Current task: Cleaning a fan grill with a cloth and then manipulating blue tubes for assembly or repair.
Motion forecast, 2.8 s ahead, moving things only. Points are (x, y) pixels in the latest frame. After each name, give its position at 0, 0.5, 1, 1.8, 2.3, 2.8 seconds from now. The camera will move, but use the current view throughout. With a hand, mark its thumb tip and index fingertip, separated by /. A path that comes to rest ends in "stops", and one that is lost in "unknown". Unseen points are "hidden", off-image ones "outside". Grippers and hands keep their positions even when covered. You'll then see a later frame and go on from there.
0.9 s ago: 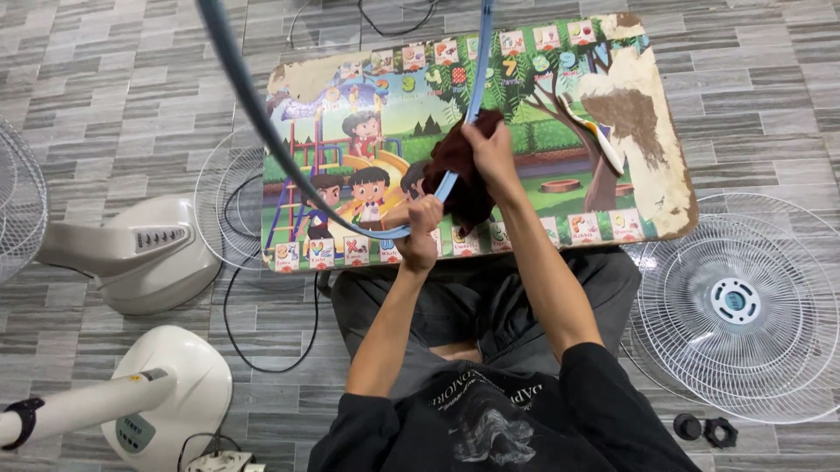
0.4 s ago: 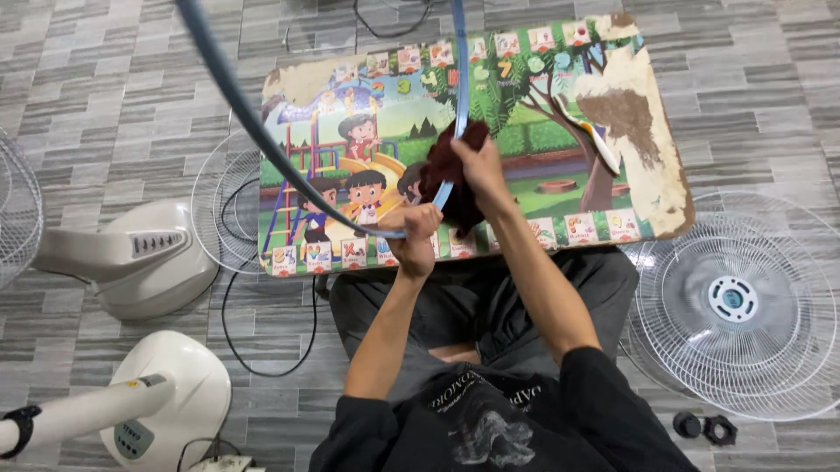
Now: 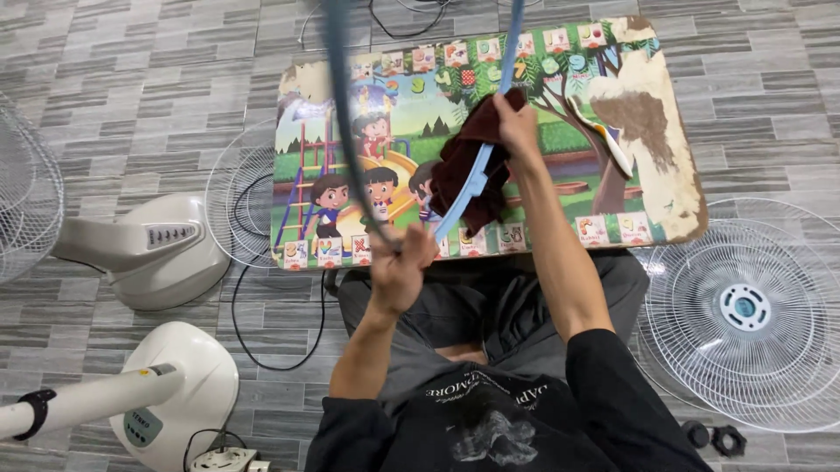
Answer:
blue plastic fan guard ring: (420, 92) (386, 60) (262, 69) (443, 85) (464, 85) (418, 79)
dark maroon cloth: (475, 164) (463, 168) (494, 157) (478, 175) (501, 139) (493, 155)
left hand: (413, 218)/(415, 266) (436, 176)/(451, 214) (371, 202)/(412, 232) (443, 217)/(454, 245) (447, 233)/(454, 276) (417, 211)/(432, 264)
right hand: (488, 99)/(487, 112) (469, 134)/(470, 135) (519, 144)/(522, 113) (507, 160)/(511, 130) (521, 115)/(527, 83) (513, 158)/(522, 128)

